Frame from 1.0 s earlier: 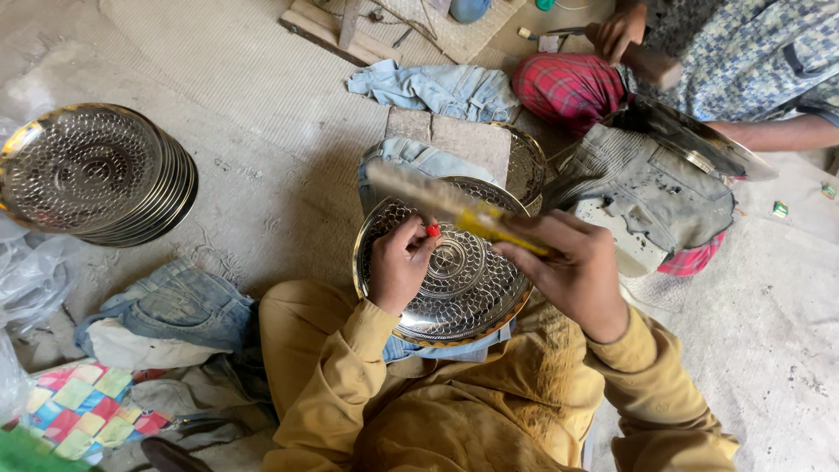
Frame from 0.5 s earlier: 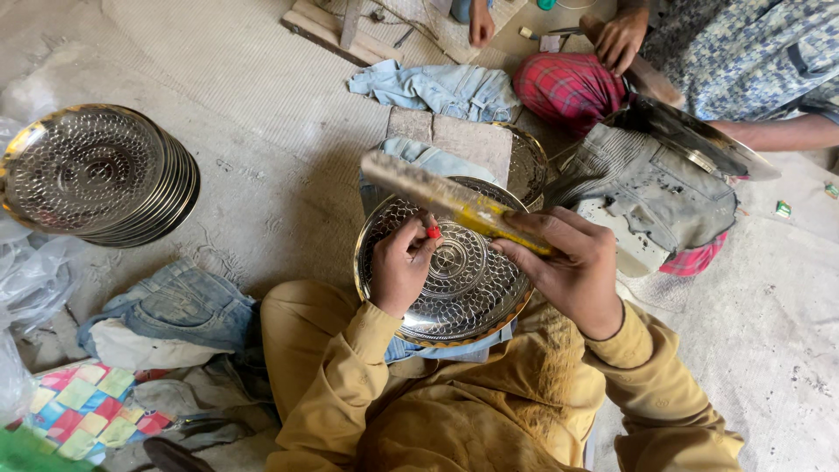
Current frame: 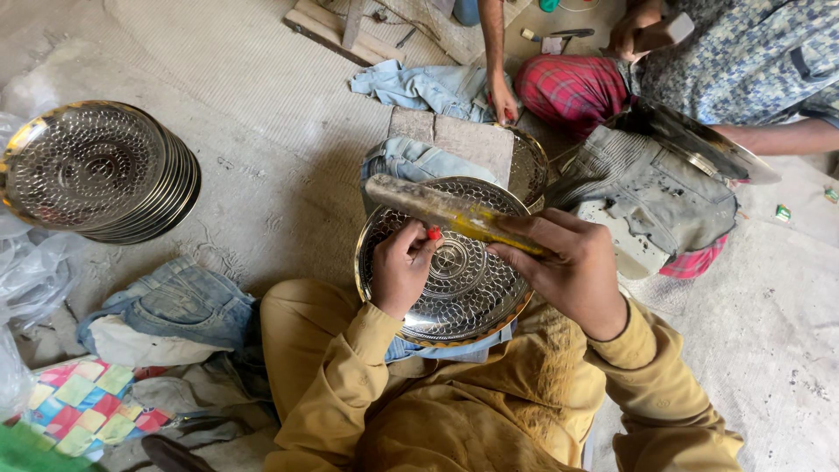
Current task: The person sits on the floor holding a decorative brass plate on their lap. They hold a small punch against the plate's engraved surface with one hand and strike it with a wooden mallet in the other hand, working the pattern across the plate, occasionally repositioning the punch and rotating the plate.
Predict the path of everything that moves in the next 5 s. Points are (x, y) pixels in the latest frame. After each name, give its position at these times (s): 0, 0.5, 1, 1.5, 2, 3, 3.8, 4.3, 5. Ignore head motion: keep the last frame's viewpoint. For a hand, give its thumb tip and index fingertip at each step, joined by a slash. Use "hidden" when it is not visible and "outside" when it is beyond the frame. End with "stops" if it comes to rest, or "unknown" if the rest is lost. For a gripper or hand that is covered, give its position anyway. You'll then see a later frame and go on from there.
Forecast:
wooden mallet with yellow tape: (465, 218) (457, 212) (457, 214) (459, 227) (463, 225) (580, 310) (541, 233) (528, 229) (517, 219)
small red-tipped punch: (431, 235) (429, 235) (427, 236) (425, 236) (409, 238) (442, 200) (476, 225) stops
left hand: (439, 240)/(433, 231) (437, 242)/(433, 231) (437, 242)/(431, 236) (437, 240)/(427, 240) (426, 241)/(414, 236) (421, 192)/(437, 182) (472, 238)/(482, 211) stops
right hand: (493, 253)/(498, 220) (489, 252)/(498, 215) (490, 251)/(499, 216) (486, 262)/(490, 230) (500, 264)/(506, 234) (510, 316)/(520, 302) (536, 263)/(556, 262) (546, 263)/(559, 256) (555, 258)/(557, 247)

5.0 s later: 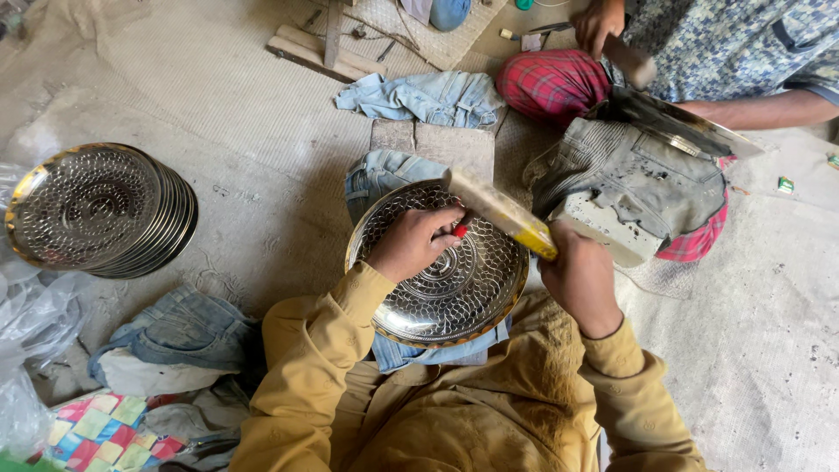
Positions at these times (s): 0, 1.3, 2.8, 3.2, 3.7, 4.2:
wooden mallet with yellow tape: (507, 218) (496, 209) (500, 200) (500, 194) (494, 198) (486, 200)
left hand: (461, 240)/(467, 214) (454, 240)/(458, 219) (451, 238)/(452, 215) stops
right hand: (549, 253)/(550, 242) (540, 239)/(541, 228) (528, 232)/(538, 224) (528, 231)/(535, 217) (527, 229)/(535, 218) (532, 228)/(529, 214)

